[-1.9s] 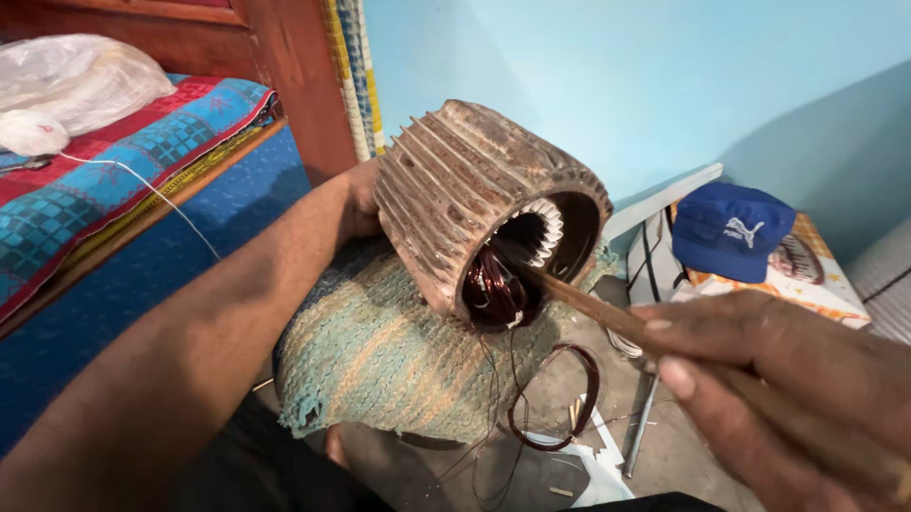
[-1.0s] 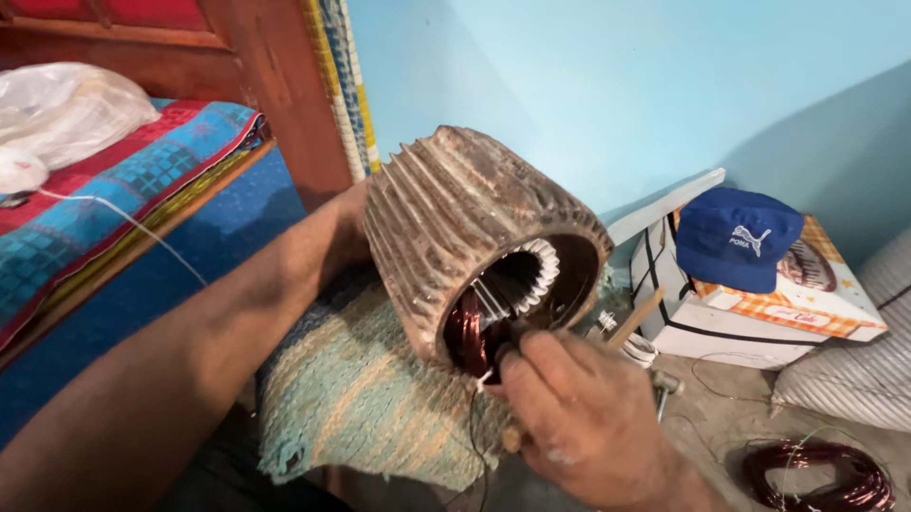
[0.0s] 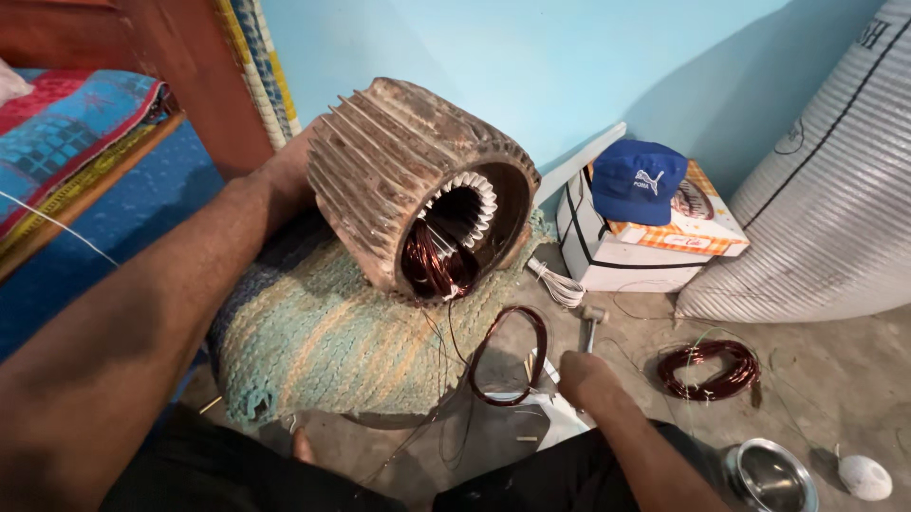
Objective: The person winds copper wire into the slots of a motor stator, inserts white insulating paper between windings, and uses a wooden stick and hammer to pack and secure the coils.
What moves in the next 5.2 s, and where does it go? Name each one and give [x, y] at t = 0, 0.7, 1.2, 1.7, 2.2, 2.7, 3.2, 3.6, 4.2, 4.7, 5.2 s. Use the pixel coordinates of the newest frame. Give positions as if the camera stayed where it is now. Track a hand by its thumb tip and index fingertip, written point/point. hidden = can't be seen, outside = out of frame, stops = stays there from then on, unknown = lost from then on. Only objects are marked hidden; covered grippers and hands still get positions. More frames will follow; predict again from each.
ribbed metal motor stator: [423, 192] [428, 184] [432, 181] [435, 176] [416, 179] stops
white insulating paper strip: hidden hidden hidden hidden [555, 417] [548, 325] [517, 271] [517, 286] [506, 287] [460, 310] [471, 320]
left hand: [374, 132]/[386, 145] [360, 155]/[366, 154] [354, 159]/[359, 148] [345, 171]/[357, 145] [205, 159]/[205, 160] [446, 249]/[342, 153] [439, 301]/[409, 200] [451, 314]/[451, 258] [443, 309]/[440, 283] [439, 330]/[432, 317] [449, 364]/[452, 297]
right hand: [562, 388]/[569, 384] [541, 394]/[545, 376] [537, 380]/[537, 371] [552, 407]/[559, 385] [549, 394]/[545, 383] [550, 319]/[541, 319] [517, 263]/[513, 249] [503, 280]/[490, 246] [481, 314]/[542, 228] [474, 322]/[465, 279] [491, 330]/[492, 282]

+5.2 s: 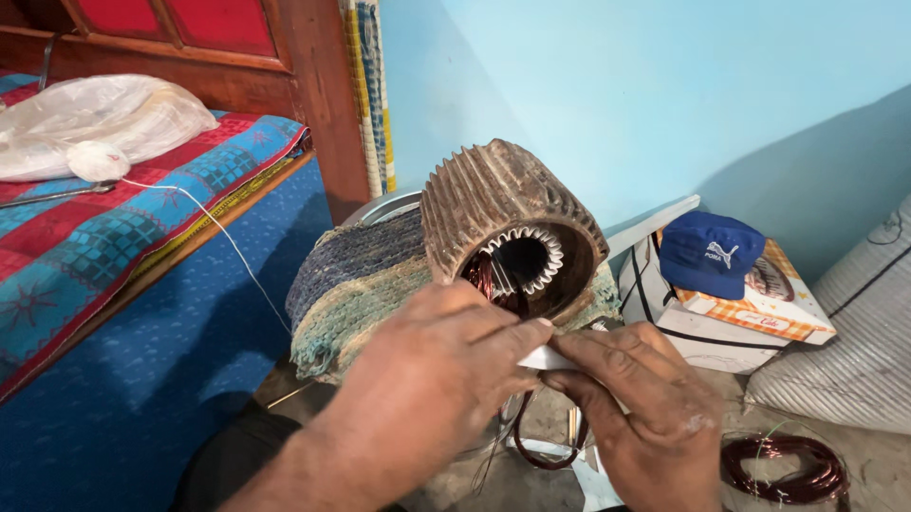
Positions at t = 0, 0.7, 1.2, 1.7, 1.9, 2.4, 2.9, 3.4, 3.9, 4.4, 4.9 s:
white insulating paper strip: [544, 358] [545, 355] [531, 378] [669, 351] [564, 341] [505, 371] [616, 354] [585, 360] [557, 364] [549, 372] [555, 373]
left hand: [522, 392]/[532, 333] [518, 366]/[527, 332] [503, 381]/[513, 373] [528, 357]/[505, 333] [500, 285]/[441, 181] [487, 300]/[449, 180] [501, 301]/[435, 197] [516, 411]/[506, 318] [527, 432]/[505, 321] [522, 423]/[506, 329] [533, 420]/[516, 329]
right hand: [557, 372]/[565, 327] [563, 372]/[567, 329] [557, 383]/[557, 359] [655, 356]/[637, 337] [565, 347]/[543, 308] [534, 363]/[518, 329] [585, 350]/[580, 316] [586, 356]/[571, 322] [580, 379]/[547, 325] [548, 359]/[543, 315] [549, 364]/[543, 315]

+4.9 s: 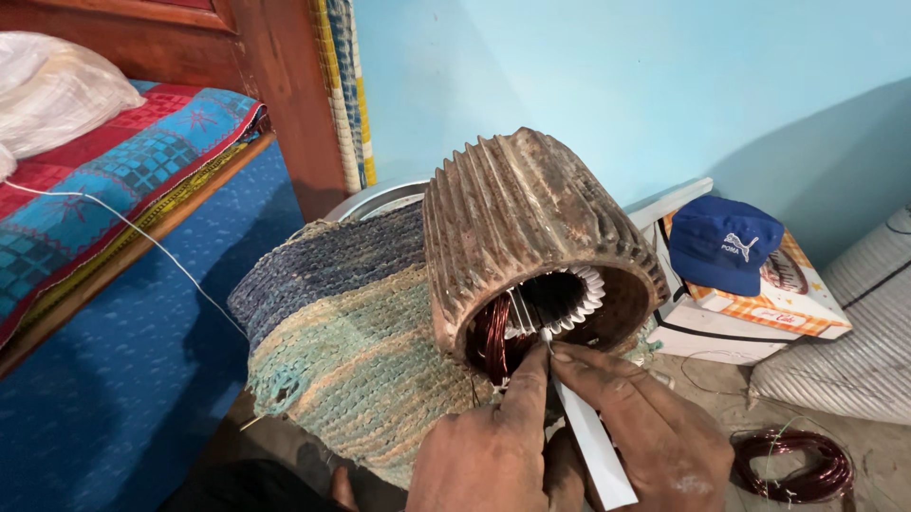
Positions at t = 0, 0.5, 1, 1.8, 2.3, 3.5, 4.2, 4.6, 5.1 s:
ribbed metal motor stator: [541, 247] [544, 251] [538, 245] [534, 244] [527, 239] [526, 231] [527, 227] [526, 227] [517, 231]
white insulating paper strip: [587, 424] [594, 427] [579, 404] [567, 378] [555, 351] [544, 302] [543, 309] [547, 315] [553, 325]
left hand: [551, 460]/[524, 347] [538, 450]/[522, 355] [543, 465]/[517, 341] [553, 444]/[519, 328] [545, 444]/[514, 323] [457, 154]/[476, 174] [469, 183]/[478, 181] [455, 153]/[465, 165] [460, 217]/[487, 200]
right hand: [576, 408]/[570, 350] [580, 408]/[570, 350] [577, 391]/[575, 351] [586, 387]/[566, 345] [581, 373]/[566, 345] [547, 315]/[552, 319] [551, 319]/[557, 329] [557, 314]/[565, 298] [500, 403]/[538, 339]

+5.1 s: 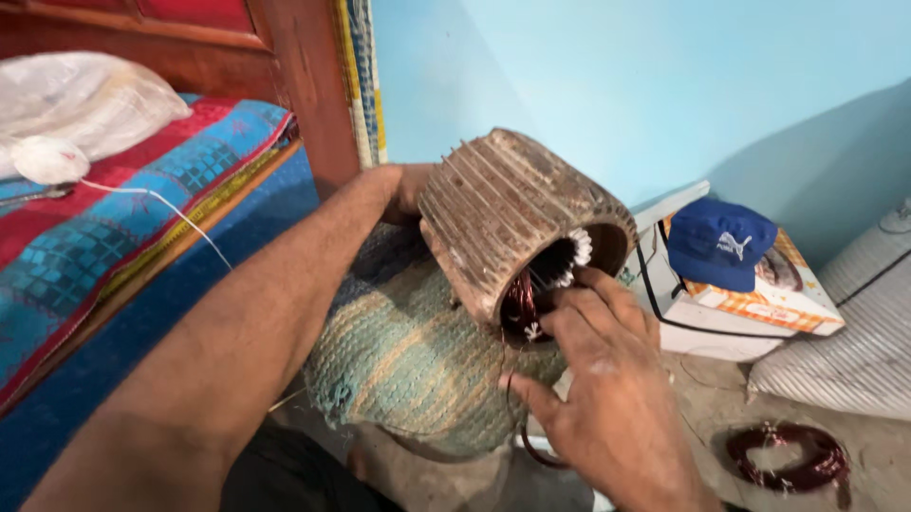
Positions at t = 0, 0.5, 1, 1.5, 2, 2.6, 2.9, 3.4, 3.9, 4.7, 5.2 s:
left hand: [471, 218]/[496, 202] [475, 200]/[485, 193] [470, 202]/[481, 172] [460, 214]/[483, 191] [467, 196]/[482, 191] [461, 220]/[476, 172] [456, 192]/[462, 170] [459, 223]/[482, 182] [437, 188]/[443, 166] [411, 85]/[407, 83] [496, 320]/[499, 291]
right hand: [510, 377]/[543, 319] [558, 356]/[566, 305] [562, 315]/[563, 324] [561, 300]/[571, 292] [572, 306]/[581, 302] [574, 310]/[571, 311] [578, 350]/[574, 301] [575, 345]/[560, 299] [555, 359]/[556, 321] [528, 348]/[531, 309] [513, 324]/[524, 308]

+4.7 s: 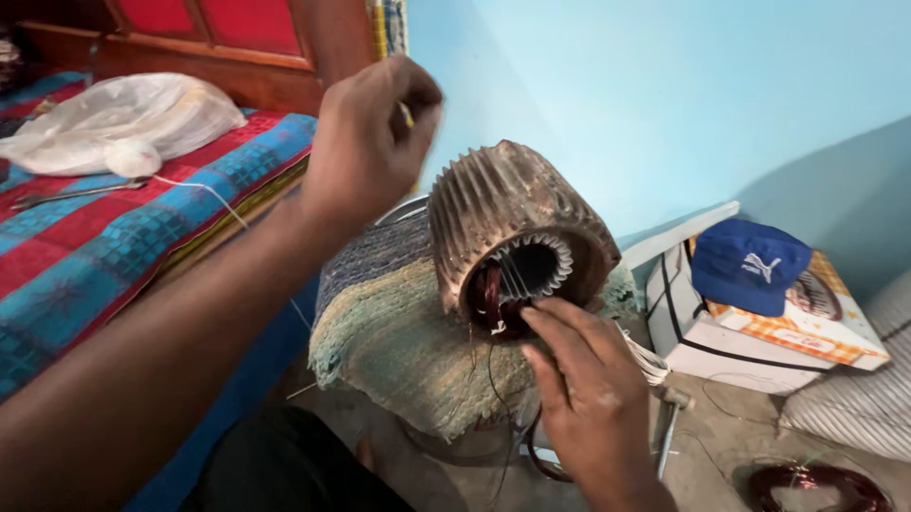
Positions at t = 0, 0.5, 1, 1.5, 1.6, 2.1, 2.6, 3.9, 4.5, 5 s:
ribbed metal motor stator: [520, 239] [523, 225] [524, 223] [521, 227] [521, 226] [533, 227] [521, 237] [519, 222] [498, 228] [501, 224]
striped woven mat: [406, 334] [406, 334] [406, 334] [406, 334] [406, 334] [406, 334] [406, 334] [359, 288] [428, 333] [428, 333]
left hand: [432, 103]/[430, 101] [496, 316]/[501, 290] [491, 362]/[510, 302] [495, 354]/[495, 330] [468, 361]/[484, 327] [512, 285]/[510, 241] [485, 313]/[425, 226] [455, 178]/[436, 192] [584, 356]/[567, 315] [519, 344]/[509, 323]
right hand: [528, 347]/[531, 310] [518, 326]/[528, 310] [525, 324]/[515, 318] [521, 325]/[510, 305] [509, 328]/[513, 311] [555, 316]/[555, 286] [494, 390]/[509, 304] [478, 209]/[552, 167] [591, 125]/[589, 125] [562, 344]/[527, 290]

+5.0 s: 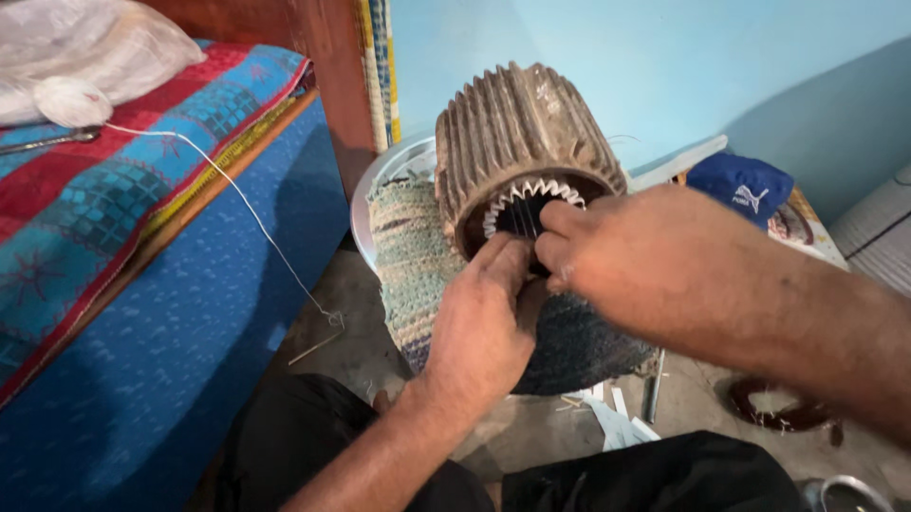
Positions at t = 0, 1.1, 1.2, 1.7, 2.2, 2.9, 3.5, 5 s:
metal-handled hammer: [653, 387] [653, 387] [653, 387] [653, 387] [653, 387] [653, 387] [738, 274] [579, 328]
left hand: [543, 290]/[534, 270] [545, 282]/[539, 264] [546, 281]/[540, 266] [521, 287]/[504, 237] [567, 347]/[558, 279] [543, 266]/[456, 173] [557, 298]/[450, 155] [569, 279]/[449, 156]
right hand: [588, 286]/[547, 234] [618, 271]/[591, 247] [616, 264]/[584, 237] [588, 240]/[578, 217] [583, 247]/[620, 178] [689, 335]/[689, 328] [731, 329]/[714, 332] [665, 364]/[685, 328]

